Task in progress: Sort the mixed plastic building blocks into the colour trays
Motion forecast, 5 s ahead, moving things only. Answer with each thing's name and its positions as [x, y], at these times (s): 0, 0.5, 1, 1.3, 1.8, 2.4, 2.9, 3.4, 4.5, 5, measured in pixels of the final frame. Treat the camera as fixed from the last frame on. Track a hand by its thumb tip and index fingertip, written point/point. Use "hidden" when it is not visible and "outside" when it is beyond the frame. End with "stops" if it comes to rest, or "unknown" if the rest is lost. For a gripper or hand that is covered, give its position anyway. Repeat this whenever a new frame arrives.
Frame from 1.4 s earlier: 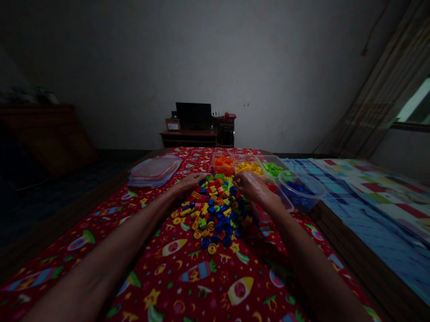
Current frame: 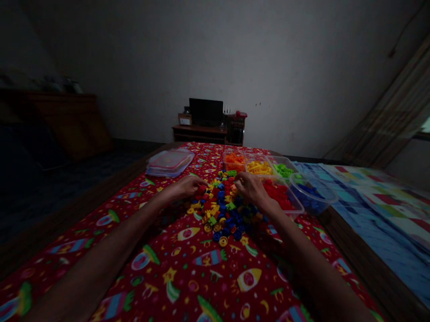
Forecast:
left hand: [197, 190]/[207, 187] [211, 192]/[214, 190] [209, 186]/[215, 177] [210, 184]/[215, 178] [211, 184]/[217, 179] [210, 185]/[216, 180] [216, 182]/[217, 169] [213, 178]/[219, 178] [196, 191]/[200, 190] [203, 184]/[201, 186]
right hand: [239, 181]/[235, 181] [236, 194]/[236, 193] [238, 192]/[237, 196] [247, 185]/[242, 187] [263, 158]/[261, 162] [257, 143]/[258, 144] [223, 186]/[218, 187] [233, 191]/[230, 196] [237, 187]/[233, 189] [262, 157]/[260, 154]

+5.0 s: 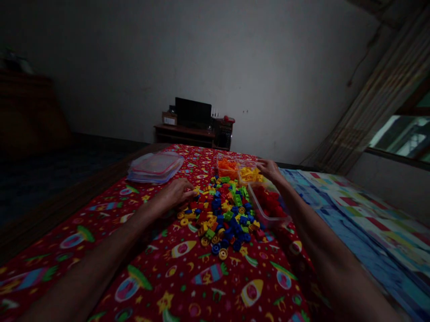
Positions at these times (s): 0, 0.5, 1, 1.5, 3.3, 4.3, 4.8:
left hand: [198, 192]/[194, 194] [214, 190]/[208, 198] [218, 206]/[220, 207] [202, 197]/[203, 198] [206, 184]/[201, 191] [204, 186]/[201, 191] [193, 189]/[194, 190]
right hand: [256, 165]/[254, 162] [213, 201]/[207, 192] [227, 205]/[226, 205] [229, 200]/[229, 203] [248, 182]/[249, 186] [257, 157]/[253, 153] [242, 165]/[237, 164]

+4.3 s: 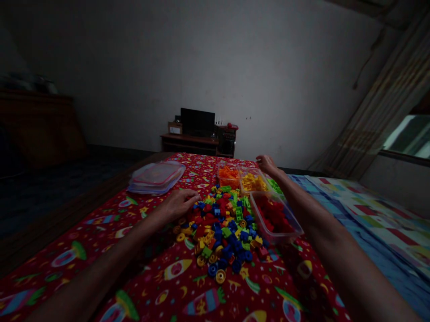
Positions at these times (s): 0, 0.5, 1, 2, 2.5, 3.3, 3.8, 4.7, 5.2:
pile of mixed plastic blocks: [224, 227] [224, 227] [224, 227] [224, 227] [224, 227] [224, 227] [223, 220] [217, 238] [217, 238]
left hand: [202, 197]/[200, 203] [192, 200]/[194, 201] [204, 212]/[208, 203] [207, 208]/[210, 201] [219, 211]/[217, 212] [215, 210]/[219, 202] [253, 278]/[262, 267] [194, 219]/[196, 214] [199, 222]/[201, 223]
right hand: [259, 164]/[255, 160] [243, 174]/[238, 173] [225, 216]/[217, 213] [223, 208]/[222, 210] [222, 204]/[220, 202] [271, 186]/[267, 184] [266, 182]/[260, 182] [222, 224]/[217, 218] [224, 220]/[221, 223]

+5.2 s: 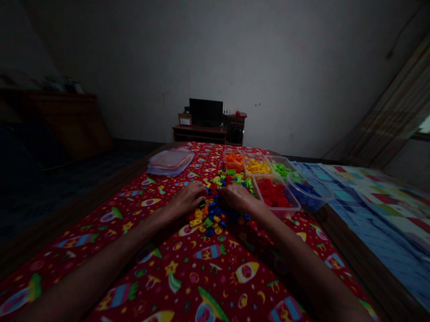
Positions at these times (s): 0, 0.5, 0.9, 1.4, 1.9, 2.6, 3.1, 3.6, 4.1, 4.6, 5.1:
left hand: [205, 197]/[207, 199] [205, 194]/[209, 185] [211, 192]/[210, 183] [209, 188]/[210, 185] [192, 188]/[193, 186] [197, 180]/[198, 175] [206, 181]/[207, 175] [205, 183]/[205, 179] stops
right hand: [226, 196]/[224, 199] [221, 198]/[218, 198] [217, 194]/[212, 186] [253, 172]/[248, 169] [257, 170]/[253, 170] [218, 188]/[211, 186] [231, 178]/[227, 178] [230, 185]/[223, 183] [232, 181]/[229, 183] [256, 172]/[251, 167] [229, 191]/[225, 189]

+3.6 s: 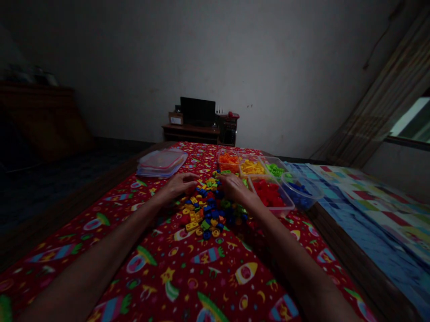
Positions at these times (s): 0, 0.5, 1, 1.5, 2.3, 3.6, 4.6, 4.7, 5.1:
left hand: [200, 184]/[200, 180] [201, 184]/[200, 182] [202, 185]/[201, 183] [202, 185]/[201, 182] [215, 187]/[214, 178] [215, 182]/[216, 178] [217, 181]/[217, 184] [217, 182]/[217, 184] [212, 181]/[214, 182]
right hand: [226, 185]/[219, 184] [228, 182]/[225, 184] [252, 172]/[246, 168] [225, 192]/[221, 191] [215, 189]/[214, 187] [230, 186]/[226, 185] [234, 181]/[233, 181] [234, 181]/[233, 181] [230, 150]/[233, 149]

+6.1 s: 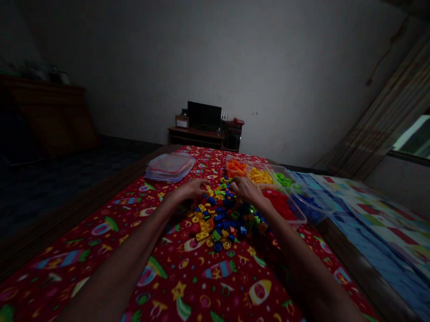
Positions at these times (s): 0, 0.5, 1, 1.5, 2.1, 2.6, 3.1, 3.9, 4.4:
pile of mixed plastic blocks: [224, 216] [224, 216] [224, 216] [224, 216] [224, 216] [224, 216] [224, 216] [229, 210] [225, 202]
blue plastic block: hidden hidden hidden hidden hidden [238, 190] [272, 171] hidden hidden
left hand: [206, 193]/[211, 187] [200, 198]/[205, 190] [227, 191]/[226, 182] [225, 191]/[223, 188] [226, 204]/[232, 203] [235, 193]/[235, 194] [234, 192]/[231, 189] [283, 267]/[289, 266] [253, 216]/[255, 216]
right hand: [233, 184]/[232, 189] [230, 194]/[226, 193] [223, 196]/[223, 194] [267, 187]/[269, 187] [241, 204]/[238, 200] [237, 196]/[231, 188] [271, 176]/[266, 171] [275, 175]/[271, 173] [274, 175]/[269, 177]

